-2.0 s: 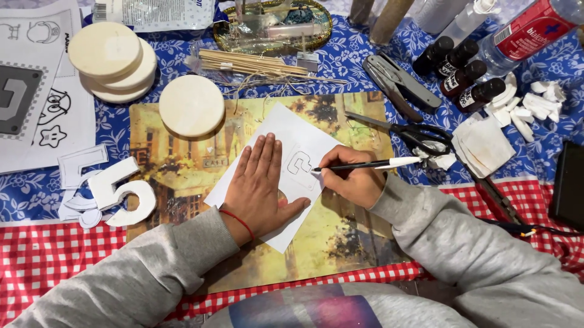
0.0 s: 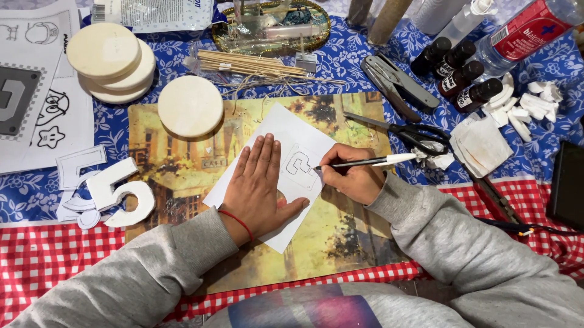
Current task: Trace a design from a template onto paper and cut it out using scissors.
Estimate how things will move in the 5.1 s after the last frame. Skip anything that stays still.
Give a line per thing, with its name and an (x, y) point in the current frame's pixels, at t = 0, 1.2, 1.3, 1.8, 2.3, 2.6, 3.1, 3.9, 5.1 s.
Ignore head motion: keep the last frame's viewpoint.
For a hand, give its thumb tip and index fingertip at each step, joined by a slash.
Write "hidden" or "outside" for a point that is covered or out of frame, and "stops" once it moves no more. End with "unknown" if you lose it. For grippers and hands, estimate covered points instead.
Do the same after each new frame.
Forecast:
black pen with white cap: (365, 162) (366, 162) (365, 164) (364, 163) (361, 165) (363, 165) (360, 166) (363, 163) (388, 143)
right hand: (324, 170)/(325, 167) (325, 173)/(326, 170) (325, 174)/(326, 171) (324, 175)/(325, 171) (321, 176)/(321, 173) (322, 176)/(324, 173) (321, 176)/(322, 172) (323, 177)/(325, 173) (343, 139)/(344, 136)

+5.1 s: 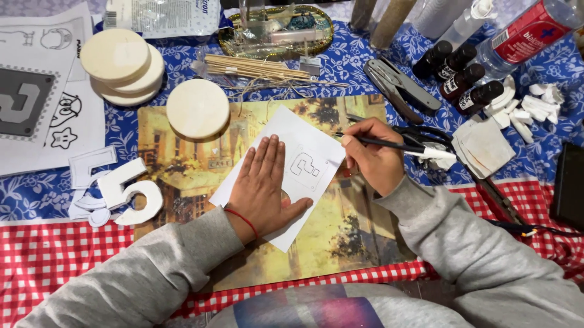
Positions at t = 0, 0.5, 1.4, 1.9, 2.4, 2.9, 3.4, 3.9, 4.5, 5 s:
black pen with white cap: (391, 145) (359, 144) (342, 160) (333, 153) (332, 154) (332, 154) (347, 130) (346, 131) (346, 130) (345, 151)
right hand: (346, 140)/(348, 137) (312, 151)/(314, 146) (304, 166)/(302, 162) (297, 173)/(296, 168) (295, 171)/(294, 167) (296, 172)/(295, 168) (309, 144)/(308, 143) (310, 144)/(309, 144) (309, 145)/(309, 144) (308, 150)/(312, 148)

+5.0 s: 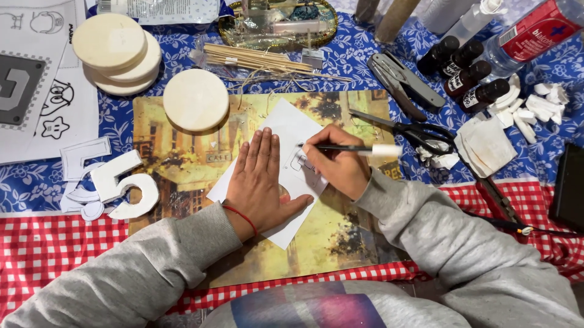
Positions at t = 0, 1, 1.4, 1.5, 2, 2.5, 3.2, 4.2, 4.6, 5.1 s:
black pen with white cap: (347, 148) (345, 155) (339, 164) (340, 160) (340, 160) (334, 170) (332, 170) (333, 169) (376, 136) (350, 132)
right hand: (309, 146)/(314, 144) (310, 150)/(313, 149) (305, 159)/(309, 158) (305, 157)/(310, 156) (305, 159)/(307, 158) (298, 168)/(303, 167) (296, 172)/(301, 172) (297, 172)/(302, 171) (335, 124)/(335, 120) (313, 139)/(312, 139)

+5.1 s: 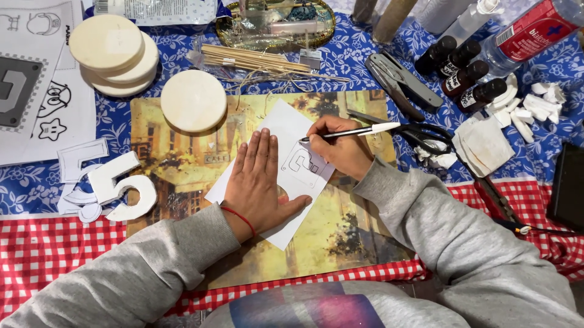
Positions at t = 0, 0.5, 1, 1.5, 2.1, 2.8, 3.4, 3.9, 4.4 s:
black pen with white cap: (349, 133) (349, 133) (367, 127) (355, 139) (350, 127) stops
left hand: (307, 198)/(268, 137) (306, 198)/(267, 137) (306, 198)/(267, 138) (311, 211)/(306, 164) stops
right hand: (312, 140)/(310, 140) (312, 139)/(311, 139) (325, 127)/(323, 130) (318, 143)/(313, 136) (315, 142)/(312, 138) (319, 144)/(320, 145) (319, 143)/(320, 143) stops

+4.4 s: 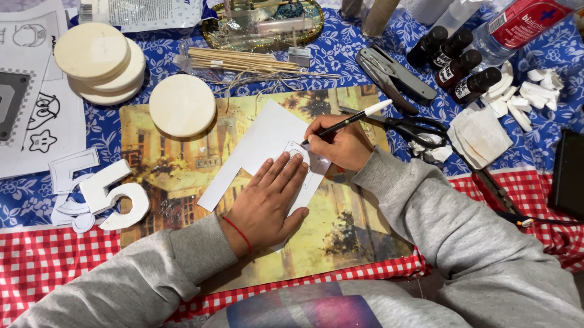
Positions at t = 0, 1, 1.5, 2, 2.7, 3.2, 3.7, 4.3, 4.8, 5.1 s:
black pen with white cap: (347, 121) (351, 119) (354, 117) (355, 116) (354, 115) (352, 114) (389, 129) (376, 146) stops
right hand: (311, 140)/(310, 138) (316, 141)/(317, 142) (318, 141)/(320, 144) (319, 141)/(322, 145) (321, 143)/(324, 147) (322, 144)/(326, 149) (344, 135)/(341, 137) (333, 153)/(337, 156) stops

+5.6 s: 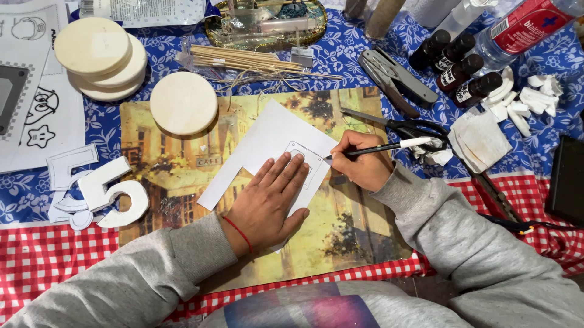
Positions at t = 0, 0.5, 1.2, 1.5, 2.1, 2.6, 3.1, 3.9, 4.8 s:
black pen with white cap: (376, 149) (400, 141) (377, 165) (374, 169) (372, 175) (374, 171) (367, 182) (362, 191) (360, 194)
left hand: (305, 212)/(303, 165) (305, 207)/(297, 158) (310, 232)/(300, 167) stops
right hand: (333, 155)/(338, 157) (351, 137)/(353, 140) (334, 163)/(339, 165) (331, 168)/(337, 169) (329, 172)/(335, 171) (331, 168)/(337, 168) (325, 180)/(331, 179) (319, 192)/(326, 189) (317, 194)/(325, 192)

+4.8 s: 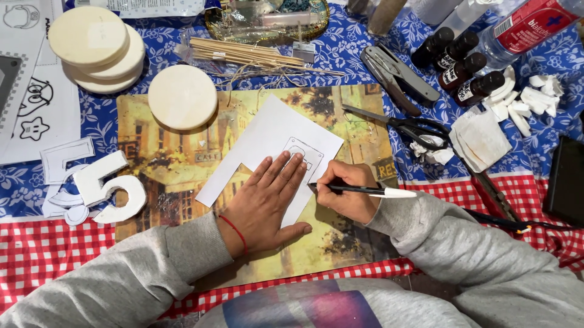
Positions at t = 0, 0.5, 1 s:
black pen with white cap: (360, 190) (383, 158) (375, 167)
left hand: (309, 227)/(300, 164) (311, 210)/(260, 144) (297, 199)/(262, 127)
right hand: (318, 190)/(326, 188) (338, 137)/(336, 128) (333, 163)/(339, 143)

